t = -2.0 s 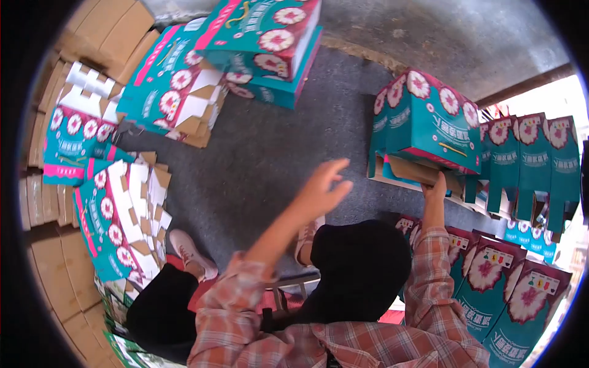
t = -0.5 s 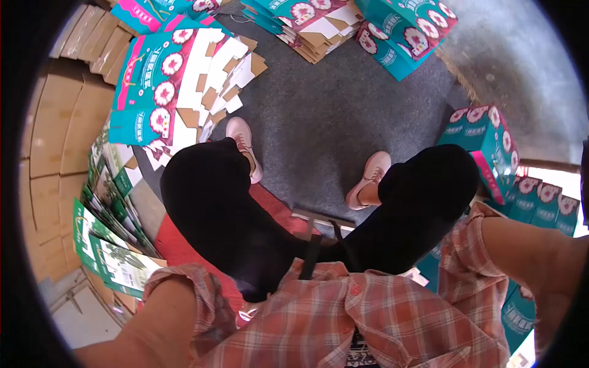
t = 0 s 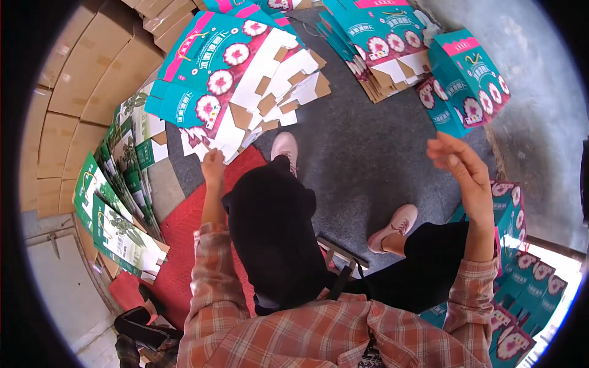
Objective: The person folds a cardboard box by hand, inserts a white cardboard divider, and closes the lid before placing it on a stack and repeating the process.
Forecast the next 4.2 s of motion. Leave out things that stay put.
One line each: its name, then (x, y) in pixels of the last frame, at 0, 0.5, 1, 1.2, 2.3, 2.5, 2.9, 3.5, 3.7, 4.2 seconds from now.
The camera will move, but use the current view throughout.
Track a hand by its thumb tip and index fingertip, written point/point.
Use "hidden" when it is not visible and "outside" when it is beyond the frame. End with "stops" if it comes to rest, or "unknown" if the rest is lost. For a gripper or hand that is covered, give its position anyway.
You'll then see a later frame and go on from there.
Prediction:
teal and pink cardboard gift box: (219, 81) (221, 73) (214, 51) (242, 33) (468, 202) (457, 196) (454, 191) (446, 199) (448, 200) (451, 202)
left hand: (219, 146)/(217, 145) (223, 130)/(225, 134) (195, 81)/(200, 81) (190, 86)/(197, 84) (409, 276)/(417, 278) (402, 283)/(399, 286) (439, 206)/(451, 178) (397, 231)/(424, 216) (400, 254)/(429, 225) (404, 268)/(413, 236)
right hand: (454, 154)/(442, 133) (433, 152)/(421, 138) (428, 160)/(411, 152) (412, 162)/(391, 157) (488, 200)/(480, 202) (474, 199)/(472, 201) (457, 205)/(459, 205) (483, 178)/(482, 184) (480, 177)/(480, 184) (472, 182)/(472, 190)

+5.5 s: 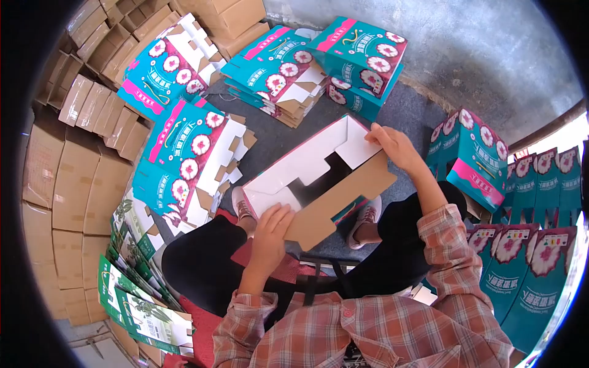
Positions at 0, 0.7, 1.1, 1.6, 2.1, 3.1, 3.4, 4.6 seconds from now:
teal and pink cardboard gift box: (318, 182) (308, 172) (296, 165) (300, 166) (299, 170) (318, 206) (293, 155) (313, 179)
left hand: (285, 228)/(291, 210) (277, 217)/(283, 197) (270, 199)/(254, 182) (293, 208)/(280, 185) (290, 208)/(276, 186) (253, 198)/(262, 198) (240, 186)/(247, 180) (269, 185)/(264, 191)
right hand: (376, 124)/(372, 134) (356, 129)/(356, 125) (348, 135)/(348, 130) (328, 186)/(323, 157) (326, 183)/(327, 158) (354, 136)/(350, 154) (360, 122)/(354, 131) (348, 165)/(355, 163)

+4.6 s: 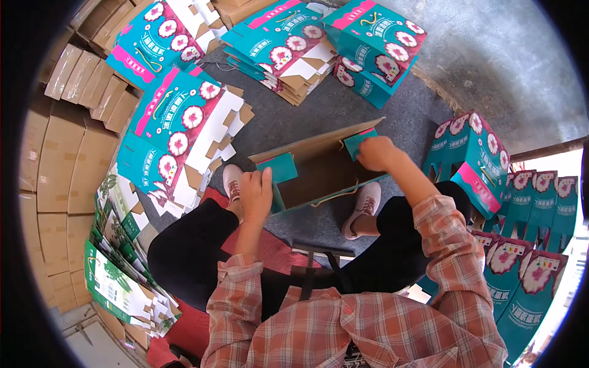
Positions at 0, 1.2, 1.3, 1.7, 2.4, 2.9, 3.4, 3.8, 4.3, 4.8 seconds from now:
teal and pink cardboard gift box: (320, 167) (328, 170) (325, 171) (322, 172) (324, 171) (322, 169) (319, 172) (406, 133) (486, 157) (493, 154)
left hand: (272, 172)/(265, 176) (262, 191)/(255, 180) (254, 194)/(247, 180) (273, 190)/(271, 178) (286, 194)/(258, 167) (277, 190)/(270, 192) (283, 192)/(275, 196) (377, 169)/(357, 154) (471, 167)/(466, 139) (465, 178)/(465, 155)
right hand: (359, 156)/(366, 155) (371, 141)/(376, 128) (372, 152)/(375, 124) (366, 160)/(356, 125) (368, 157)/(372, 156) (363, 160)/(377, 129) (365, 160)/(380, 141) (483, 147)/(487, 130) (520, 202)/(514, 198) (513, 168)/(521, 166)

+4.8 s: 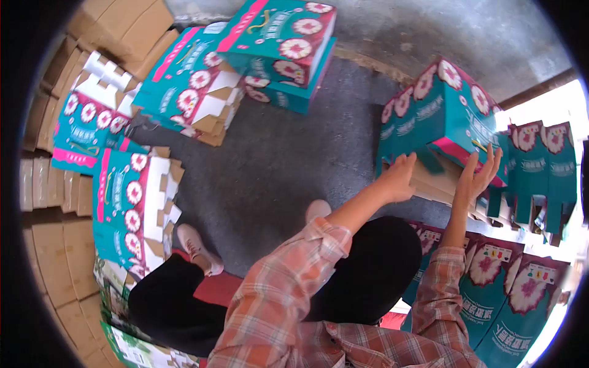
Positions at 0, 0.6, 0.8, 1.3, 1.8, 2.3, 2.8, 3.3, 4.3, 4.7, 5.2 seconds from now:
teal and pink cardboard gift box: (129, 210) (129, 210) (129, 210) (133, 210) (123, 205) (130, 199) (222, 195) (227, 200) (239, 211) (239, 207) (244, 205)
left hand: (413, 184)/(409, 151) (182, 232)/(178, 229) (158, 248)/(151, 244) (161, 239)/(143, 226) (126, 223)/(122, 215) (86, 242)/(81, 238) (188, 251)/(173, 235) (206, 290)/(194, 272) (238, 308)/(210, 282) (240, 312)/(210, 284) (242, 312)/(218, 278)
right hand: (481, 153)/(493, 146) (293, 214)/(284, 188) (338, 176)/(335, 154) (252, 217)/(245, 199) (253, 223)/(246, 205) (176, 227)/(185, 206) (220, 223)/(225, 210) (226, 185)/(233, 179) (218, 165)/(214, 153) (189, 137)/(200, 113) (194, 128)/(205, 119)

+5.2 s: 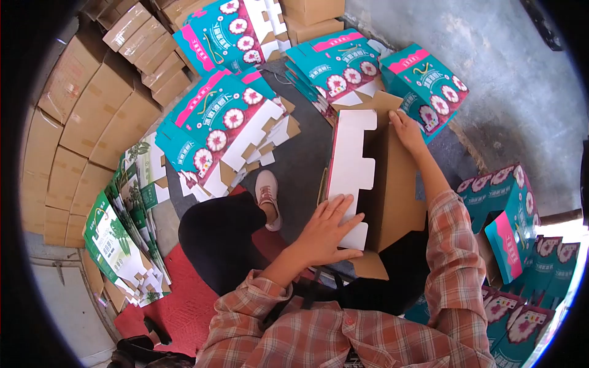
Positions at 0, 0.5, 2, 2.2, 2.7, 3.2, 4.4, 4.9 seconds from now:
teal and pink cardboard gift box: (375, 182) (372, 186) (354, 175) (352, 173) (353, 175) (351, 178) (348, 184) (357, 167)
left hand: (359, 251)/(360, 214) (352, 264)/(350, 239) (336, 214)/(330, 191) (337, 207)/(324, 183) (337, 201)/(321, 179) (348, 216)/(343, 191) (278, 181)/(301, 196) (287, 184)/(297, 175)
right hand: (391, 110)/(391, 110) (392, 125)/(395, 123) (419, 159)/(424, 161) (419, 167)/(414, 159) (399, 170)/(408, 148) (392, 195)/(385, 165) (417, 137)/(404, 155) (432, 134)/(413, 152)

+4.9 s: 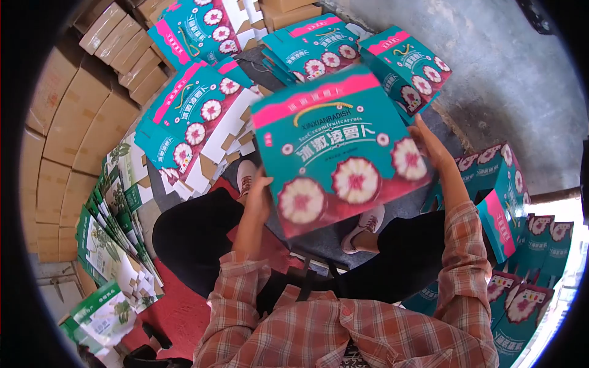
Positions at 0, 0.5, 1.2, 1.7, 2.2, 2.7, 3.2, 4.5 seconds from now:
teal and pink cardboard gift box: (339, 149) (340, 184) (339, 172) (340, 172) (336, 166) (340, 174) stops
left hand: (267, 172)/(277, 161) (264, 173)/(271, 169) (293, 170)/(283, 168) (316, 185)/(297, 176) (310, 183)/(293, 178) (281, 189)/(281, 186) (292, 183)/(290, 178) (303, 202)/(310, 184)
right hand: (416, 112)/(396, 132) (398, 135)/(381, 149) (382, 167)/(386, 163) (381, 165)/(381, 164) (383, 118)/(388, 126) (378, 152)/(378, 132) (376, 161)/(368, 132) (380, 167)/(381, 164)

